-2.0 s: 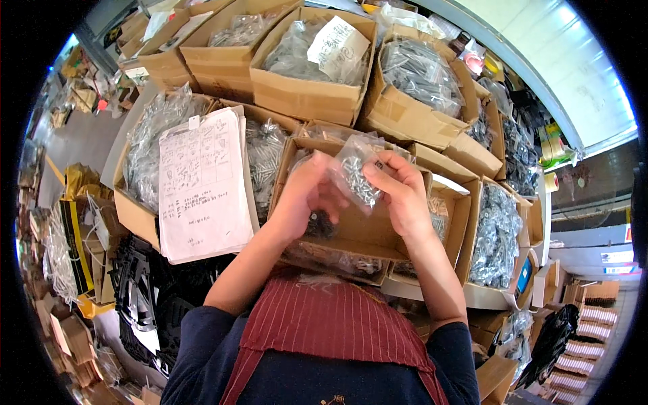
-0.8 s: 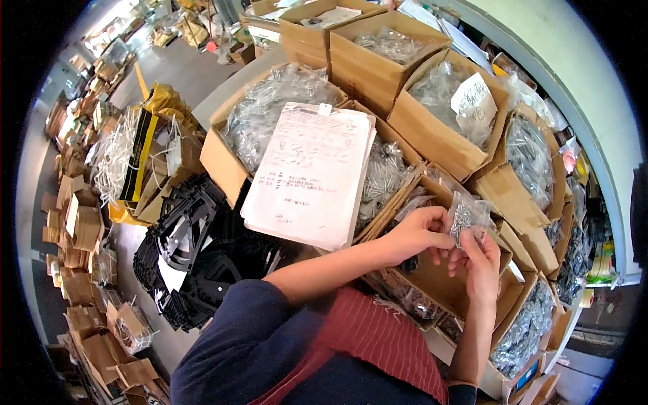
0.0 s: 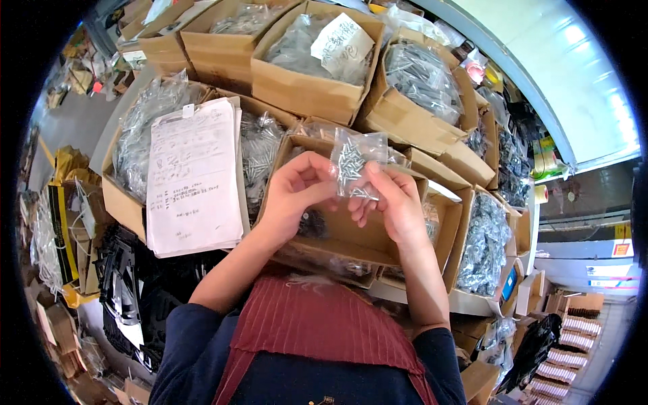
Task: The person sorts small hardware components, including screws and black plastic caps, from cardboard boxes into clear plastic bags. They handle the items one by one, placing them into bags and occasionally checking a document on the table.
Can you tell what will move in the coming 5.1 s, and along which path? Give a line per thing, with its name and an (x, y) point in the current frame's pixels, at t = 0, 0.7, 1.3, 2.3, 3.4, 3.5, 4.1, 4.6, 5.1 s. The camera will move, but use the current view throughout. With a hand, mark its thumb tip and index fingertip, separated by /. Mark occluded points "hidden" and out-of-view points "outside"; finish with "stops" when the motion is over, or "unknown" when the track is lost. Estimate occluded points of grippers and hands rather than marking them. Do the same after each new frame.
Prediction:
left hand: (333, 185)/(332, 173) (332, 187)/(331, 174) (332, 188)/(333, 176) (333, 189)/(334, 178) (337, 184)/(333, 168) (338, 184)/(335, 168) (338, 197)/(344, 174) (338, 193)/(343, 174) (337, 193)/(340, 163)
right hand: (373, 168)/(356, 186) (365, 195)/(363, 194) (364, 201)/(359, 195) (365, 198)/(364, 201) (352, 189)/(348, 200) (352, 192)/(348, 200) (354, 196)/(350, 205) (354, 195)/(355, 200) (358, 183)/(356, 189)

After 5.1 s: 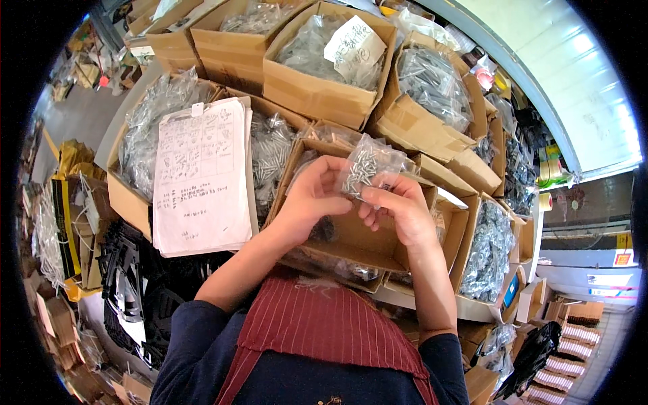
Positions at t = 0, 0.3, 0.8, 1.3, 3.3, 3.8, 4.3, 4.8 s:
left hand: (348, 200)/(352, 169) (348, 198)/(350, 162) (348, 195)/(350, 163) (347, 195)/(348, 164) (338, 185)/(341, 168) (335, 183)/(339, 170) (336, 178)/(340, 174) (339, 183)/(341, 180)
right hand: (370, 190)/(368, 195) (367, 187)/(364, 193) (366, 190)/(363, 192) (361, 187)/(358, 195) (355, 193)/(351, 198) stops

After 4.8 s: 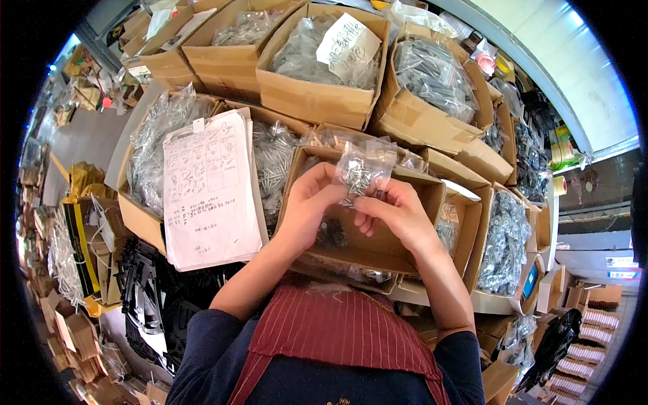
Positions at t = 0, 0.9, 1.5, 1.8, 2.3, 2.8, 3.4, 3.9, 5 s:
clear bag of silver screws: (363, 172) (365, 175) (363, 180) (365, 183) (364, 187) stops
right hand: (359, 201)/(358, 204) (364, 198)/(360, 187) (363, 198)/(358, 191) (362, 201)/(359, 194) (361, 205)/(358, 194) (361, 206)/(358, 196) (359, 209)/(355, 196) (363, 206)/(358, 193) (364, 201)/(363, 198)

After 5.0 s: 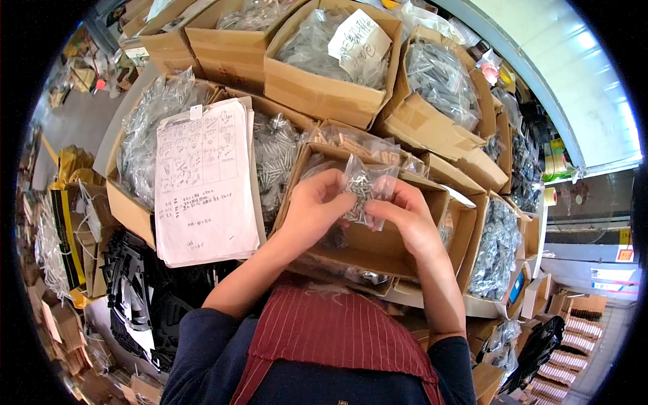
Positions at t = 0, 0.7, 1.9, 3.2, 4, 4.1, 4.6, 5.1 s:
clear bag of silver screws: (368, 191) (367, 193) (369, 198) (366, 202) (366, 202) (366, 202) (366, 205) (366, 193)
right hand: (370, 204)/(369, 201) (371, 204)/(371, 202) (373, 204)/(370, 187) (368, 207)/(365, 191) (369, 203)/(366, 192) (369, 203)/(366, 192) (368, 203)/(365, 196) (380, 194)/(372, 185)

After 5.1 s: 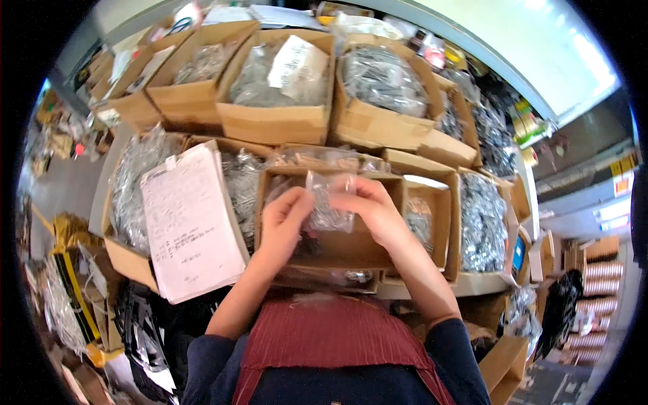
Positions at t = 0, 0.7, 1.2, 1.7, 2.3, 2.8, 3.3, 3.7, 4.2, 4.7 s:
clear bag of silver screws: (331, 201) (453, 199) hidden hidden hidden hidden (418, 218) stops
clear zip bag for black plastic caps: (305, 246) (305, 246) (305, 246) (305, 246) (305, 246) (305, 246) (287, 240) (311, 226) (346, 234) (343, 235)
left hand: (307, 198)/(315, 203) (181, 216)/(187, 205) (166, 229)/(153, 218) (174, 231)/(164, 210) (175, 228)/(168, 203) (175, 221)/(167, 202) (178, 223)/(174, 206) (277, 239)/(272, 211) (325, 222)/(319, 226) (325, 222)/(317, 225)
right hand: (336, 197)/(329, 192) (464, 192)/(459, 185) (410, 214)/(414, 193) (407, 211)/(413, 185) (407, 211)/(408, 187) (378, 205)/(369, 187) (312, 245)/(309, 236) (330, 252)/(324, 231) (345, 262)/(346, 242) (351, 268)/(336, 241)

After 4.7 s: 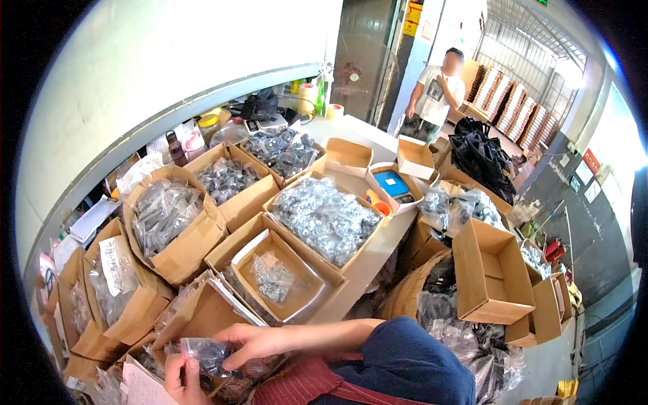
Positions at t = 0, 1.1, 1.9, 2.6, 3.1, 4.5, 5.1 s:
clear zip bag for black plastic caps: (205, 355) (206, 367) (203, 361) (191, 348) (214, 323) (187, 364) (188, 368)
left hand: (188, 359)/(190, 362) (225, 361)/(198, 345) (213, 353)/(197, 343) (199, 346)/(155, 322) (235, 356)/(218, 336) (208, 364)/(175, 343) (203, 362)/(181, 346)
right hand: (229, 369)/(210, 361) (221, 369)/(216, 367) (245, 371)/(236, 370) (199, 329)/(183, 328) (217, 307)/(193, 304) (230, 332)/(223, 331) (220, 340)/(209, 333)

